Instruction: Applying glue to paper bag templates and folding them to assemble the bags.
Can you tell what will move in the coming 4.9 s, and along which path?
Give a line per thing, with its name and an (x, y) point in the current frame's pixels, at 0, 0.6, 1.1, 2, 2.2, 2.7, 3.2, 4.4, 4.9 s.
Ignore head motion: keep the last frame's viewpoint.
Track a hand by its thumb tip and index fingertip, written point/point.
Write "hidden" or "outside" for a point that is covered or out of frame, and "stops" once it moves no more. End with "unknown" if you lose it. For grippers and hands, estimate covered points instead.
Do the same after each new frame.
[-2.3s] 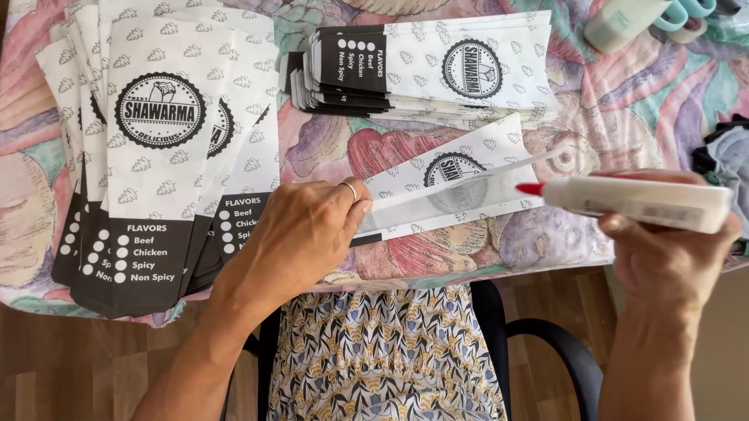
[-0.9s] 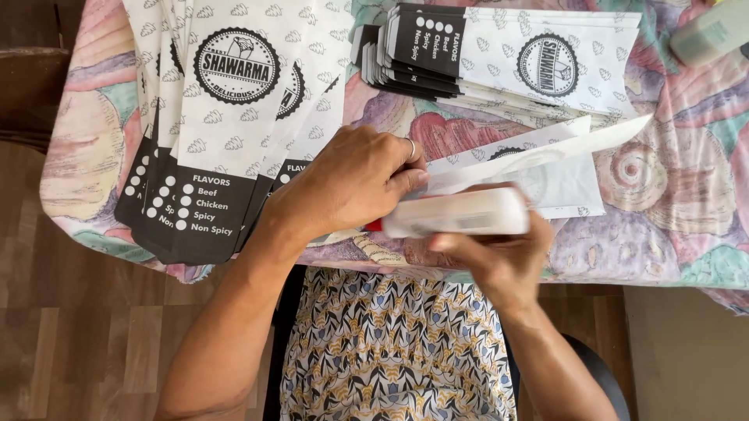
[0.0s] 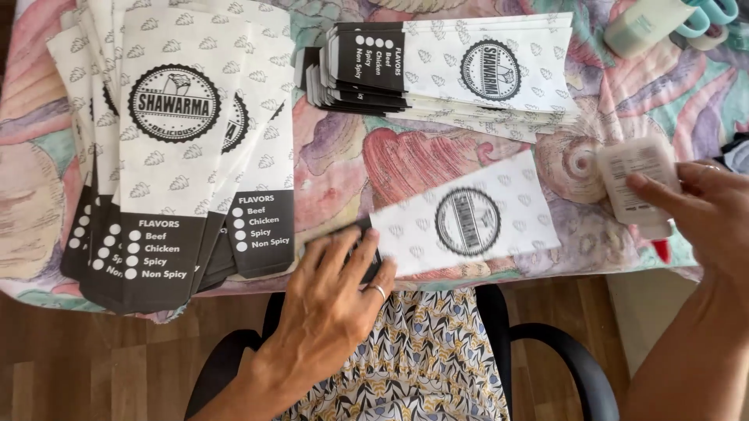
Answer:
white glue bottle with red tip: (640, 187) (639, 169) stops
shawarma paper bag: (439, 228) (192, 120) (237, 134) stops
shawarma paper bag: (453, 64) (449, 110) (447, 173) (444, 179) (446, 179) (447, 182) (448, 184) (445, 183) (441, 185)
left hand: (379, 280)/(389, 257) (131, 172)/(90, 143) (369, 220)/(386, 193) (374, 238)/(386, 217) (376, 242)/(385, 223) (368, 227)/(379, 218) (375, 232)/(382, 217) (454, 191)/(449, 184) (381, 212)/(329, 168)
right hand: (636, 176)/(652, 168) (511, 135)/(473, 129) (630, 185)/(690, 141) (532, 214)/(527, 200) (531, 214)/(526, 200) (529, 223)/(528, 208) (540, 219)/(529, 210) (518, 226)/(511, 131) (521, 221)/(526, 122)

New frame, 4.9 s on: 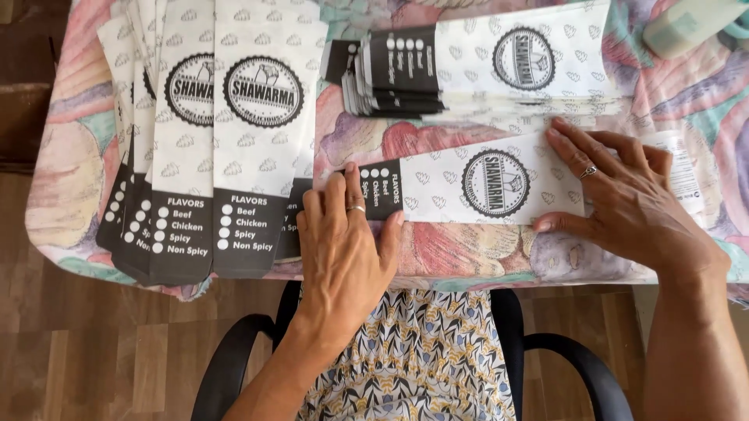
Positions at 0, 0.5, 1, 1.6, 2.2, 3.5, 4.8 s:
white glue bottle with red tip: (679, 173) (679, 173) (679, 173) outside (690, 214) (490, 268) (693, 178)
shawarma paper bag: (460, 185) (467, 183) (464, 181) (472, 180) (478, 176) (463, 184) (243, 128)
shawarma paper bag: (487, 58) (487, 58) (487, 58) (487, 58) (487, 58) (487, 58) (473, 189)
left hand: (398, 209)/(350, 162) (402, 213)/(351, 163) (409, 223)/(406, 192) (404, 215)/(413, 196) (407, 173)/(402, 175) (401, 251)/(402, 227) (260, 151)/(259, 111)
right hand: (542, 228)/(554, 126) (531, 200)/(536, 128) (696, 162)/(741, 127) (730, 199)/outside (671, 237)/(714, 238) (511, 269)/(499, 222) (503, 229)/(481, 215)

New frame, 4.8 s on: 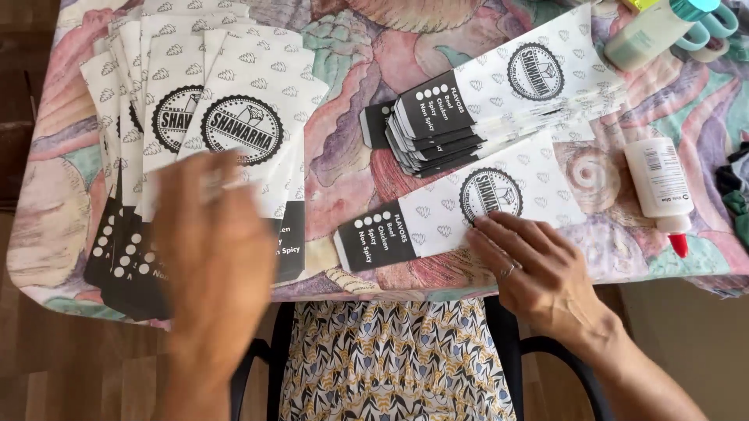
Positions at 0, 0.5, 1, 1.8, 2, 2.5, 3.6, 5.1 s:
shawarma paper bag: (459, 210) (461, 219) (450, 216) (443, 216) (443, 216) (446, 218) (448, 219) (441, 222)
shawarma paper bag: (503, 85) (506, 85) (483, 74) (449, 57) stops
stack of shawarma paper bags: (497, 102) (504, 101) (481, 90) (445, 73) stops
left hand: (247, 186)/(245, 148) (421, 113)/(433, 95) unknown
right hand: (490, 246)/(468, 234) (505, 243)/(501, 216) (498, 239)/(490, 213) (537, 252)/(526, 236) (535, 249)/(527, 239) (538, 249)/(531, 235) (520, 242)/(500, 168) (512, 283)/(526, 154)

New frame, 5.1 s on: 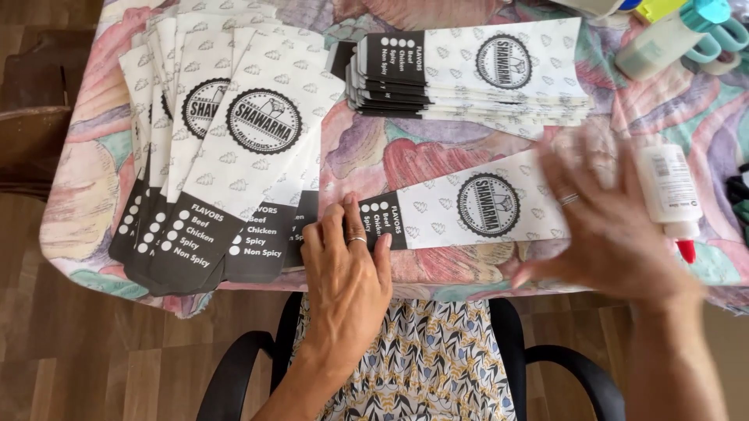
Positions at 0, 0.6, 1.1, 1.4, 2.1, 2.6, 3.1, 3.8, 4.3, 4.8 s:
white glue bottle with red tip: (669, 192) (657, 191) (683, 192) (702, 184) (549, 22) (539, 35) (511, 60) (675, 167) (619, 217) (658, 223)
left hand: (388, 236)/(348, 196) (393, 253)/(405, 215) (412, 238)/(403, 237) (401, 212)/(398, 222) (389, 222)/(407, 206) (387, 222)/(404, 207) (390, 225)/(405, 208) (392, 207)/(381, 233) (401, 211)/(395, 219) (405, 205)/(388, 214)
right hand: (521, 271)/(538, 145) (673, 190)/(706, 168) (686, 197)/(687, 185) (722, 183)/(735, 153) (548, 6)/outside (539, 22)/outside (509, 46)/outside (691, 163)/(730, 134) (611, 238)/(643, 227) (648, 239)/(706, 257)

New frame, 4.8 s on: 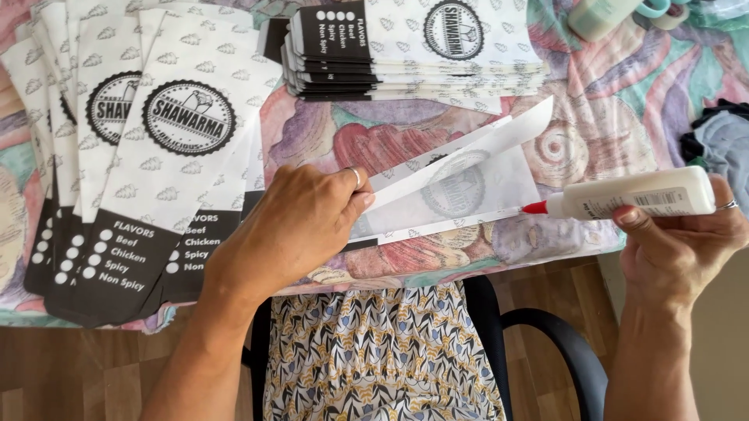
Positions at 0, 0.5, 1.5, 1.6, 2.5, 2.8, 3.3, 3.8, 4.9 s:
white glue bottle with red tip: (626, 195) (440, 227) (611, 236) (649, 203) (637, 149) stops
shawarma paper bag: (424, 189) (425, 181) (423, 197) (421, 199) (163, 143) stops
shawarma paper bag: (415, 32) (415, 32) (415, 32) (415, 32) (429, 152) (429, 168) stops
left hand: (368, 200)/(351, 211) (372, 194)/(350, 210) (372, 281)/(373, 238) (371, 277)/(373, 247) (230, 210)/(245, 188) (345, 219)/(371, 187) (352, 218)/(361, 198) (358, 226)/(370, 200) (392, 203)/(367, 202)
right hand: (616, 210)/(673, 224) (444, 247)/(467, 206) (621, 224)/(608, 206) (647, 192)/(641, 187) (504, 178)/(464, 174) (633, 159)/(657, 130) (638, 146)/(669, 124) (519, 205)/(514, 191) (512, 205)/(495, 135)

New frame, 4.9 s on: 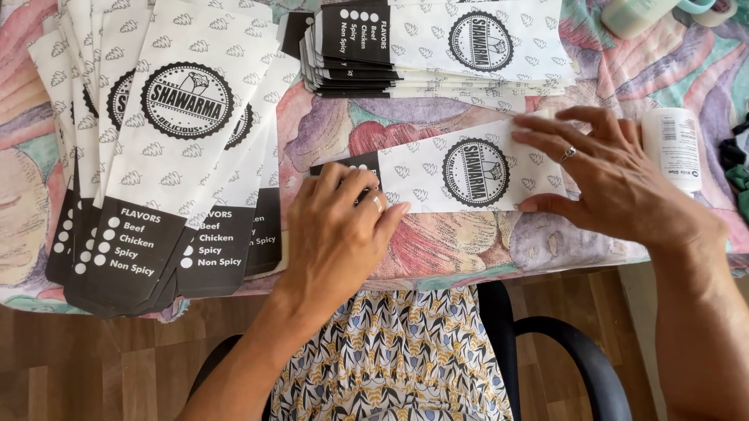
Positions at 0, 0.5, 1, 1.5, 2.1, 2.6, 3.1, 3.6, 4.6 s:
white glue bottle with red tip: (674, 152) (674, 152) (674, 152) (674, 152) (663, 159) (701, 178) (650, 192) (664, 182) (431, 223)
left hand: (403, 205)/(378, 203) (423, 186)/(414, 170) (370, 201)/(309, 156) (372, 201)/(310, 156) (383, 217)/(396, 191) (385, 214)/(390, 194) (386, 189)/(377, 195) (372, 166)/(366, 163) (373, 196)/(382, 183)
right hand: (529, 211)/(514, 137) (527, 203)/(511, 111) (513, 212)/(551, 86) (536, 194)/(558, 105) (660, 169)/(700, 143) (718, 191)/(747, 161) (647, 216)/(708, 189) (653, 199)/(713, 200) (442, 238)/(436, 188)

